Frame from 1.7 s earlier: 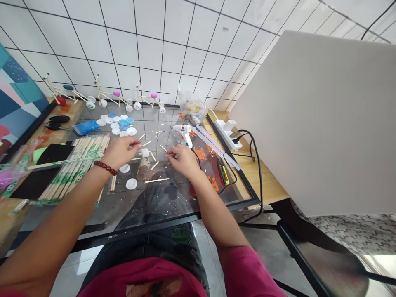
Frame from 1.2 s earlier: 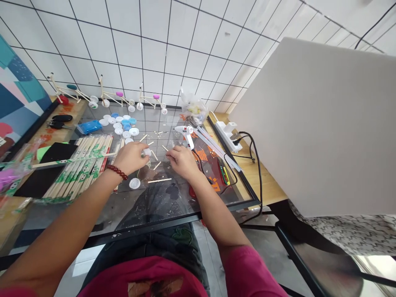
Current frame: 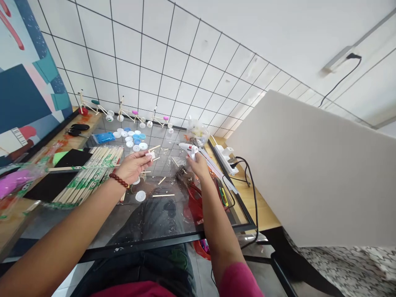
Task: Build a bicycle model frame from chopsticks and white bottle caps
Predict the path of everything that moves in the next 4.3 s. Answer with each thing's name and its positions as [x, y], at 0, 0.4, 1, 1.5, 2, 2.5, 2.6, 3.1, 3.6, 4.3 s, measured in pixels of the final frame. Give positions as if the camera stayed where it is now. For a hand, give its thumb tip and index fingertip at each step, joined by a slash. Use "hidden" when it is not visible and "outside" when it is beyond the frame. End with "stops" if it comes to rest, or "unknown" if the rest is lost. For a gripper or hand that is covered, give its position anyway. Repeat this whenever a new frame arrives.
white hot glue gun: [190, 149] [192, 152] [188, 154] [186, 154] [188, 153] [186, 159] [183, 161] [180, 162] [179, 162] [187, 157]
white bottle cap with attached stick: [151, 155] [157, 160] [164, 171] [165, 170] [164, 169] [151, 154] [150, 153] [150, 153] [150, 154] [161, 163]
left hand: [154, 158]/[149, 153] [158, 162]/[155, 159] [167, 175]/[163, 167] [167, 173]/[162, 168] [166, 172]/[162, 166] [149, 156]/[152, 151] [148, 155]/[152, 150] [151, 155]/[152, 150] [151, 155]/[152, 150] [165, 167]/[158, 159]
right hand: [186, 157]/[187, 154] [183, 158]/[185, 156] [174, 160]/[179, 160] [172, 162]/[178, 161] [176, 158]/[180, 161] [177, 165]/[180, 163] [175, 166]/[179, 166] [174, 166]/[179, 168] [173, 167]/[179, 168] [175, 161]/[177, 160]

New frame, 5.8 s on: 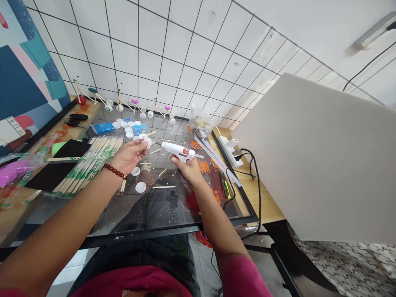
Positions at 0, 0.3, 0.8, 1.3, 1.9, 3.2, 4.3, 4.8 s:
white hot glue gun: [178, 151] [171, 156] [174, 154] [174, 153] [175, 154] [178, 153] [174, 154] [174, 154]

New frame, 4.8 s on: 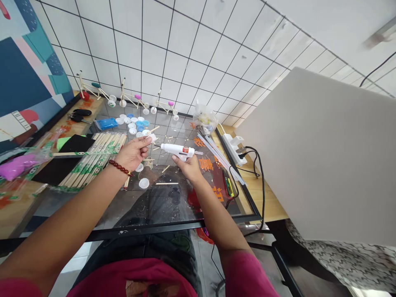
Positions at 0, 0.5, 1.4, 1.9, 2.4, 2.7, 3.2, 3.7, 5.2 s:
white hot glue gun: [178, 151] [187, 147] [204, 149] stops
white bottle cap with attached stick: [152, 138] [152, 137] [150, 136] [149, 135] [149, 135] [154, 139] [157, 143] stops
short chopstick piece: [148, 160] [148, 160] [148, 160] [148, 160] [151, 159] [170, 151] [167, 152] [164, 151] [164, 150]
right hand: [171, 156]/[171, 154] [180, 153]/[182, 153] [197, 157]/[203, 150] [176, 159]/[172, 159] [152, 161]/[152, 163] [171, 153]/[168, 152] [165, 153]/[164, 153] [164, 152]/[162, 150] [168, 149]/[165, 149]

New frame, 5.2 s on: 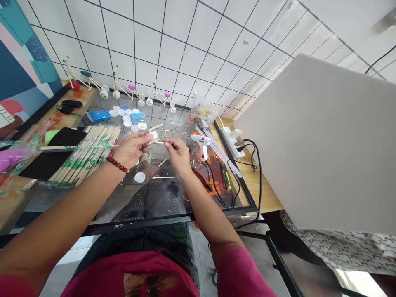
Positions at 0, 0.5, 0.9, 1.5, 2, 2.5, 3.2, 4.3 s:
white bottle cap with attached stick: [153, 136] [155, 137] [154, 138] [153, 145] stops
short chopstick piece: [160, 143] [160, 143] [160, 145] [159, 150] [157, 152] stops
left hand: [156, 137]/[149, 135] [157, 138]/[151, 135] [158, 140]/[152, 136] [160, 149]/[153, 142] [158, 153]/[151, 145] [156, 151]/[150, 146] [155, 150]/[149, 145] [156, 147]/[150, 146]
right hand: [164, 143]/[161, 142] [164, 143]/[160, 143] [160, 145]/[161, 143] [159, 152]/[158, 149] [159, 154]/[156, 153] [169, 150]/[161, 148] [165, 154]/[160, 152] [159, 153]/[157, 154]

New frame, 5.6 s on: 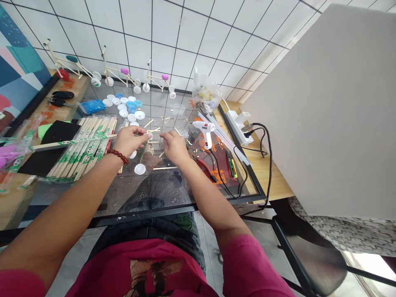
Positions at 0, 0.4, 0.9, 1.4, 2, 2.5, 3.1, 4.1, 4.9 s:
right hand: [165, 140]/[158, 137] [160, 142]/[156, 143] [165, 141]/[161, 140] [161, 142]/[159, 143] [162, 142]/[160, 144] [161, 142]/[159, 144] [164, 140]/[161, 140] [169, 137]/[163, 136] [173, 141]/[167, 139]

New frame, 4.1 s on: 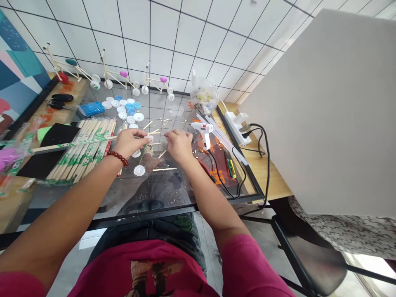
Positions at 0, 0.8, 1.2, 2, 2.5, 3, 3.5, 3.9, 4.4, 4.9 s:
short chopstick piece: [162, 154] [162, 154] [161, 155] [162, 135] [162, 136] [161, 136] [166, 146] [166, 146] stops
right hand: [169, 139]/[163, 138] [172, 142]/[166, 140] [165, 153]/[161, 156] [164, 136]/[163, 137] [163, 137]/[161, 140] [162, 137]/[160, 140] [167, 146]/[167, 146] [160, 143]/[160, 139] [163, 141]/[161, 139] [170, 144]/[168, 143]

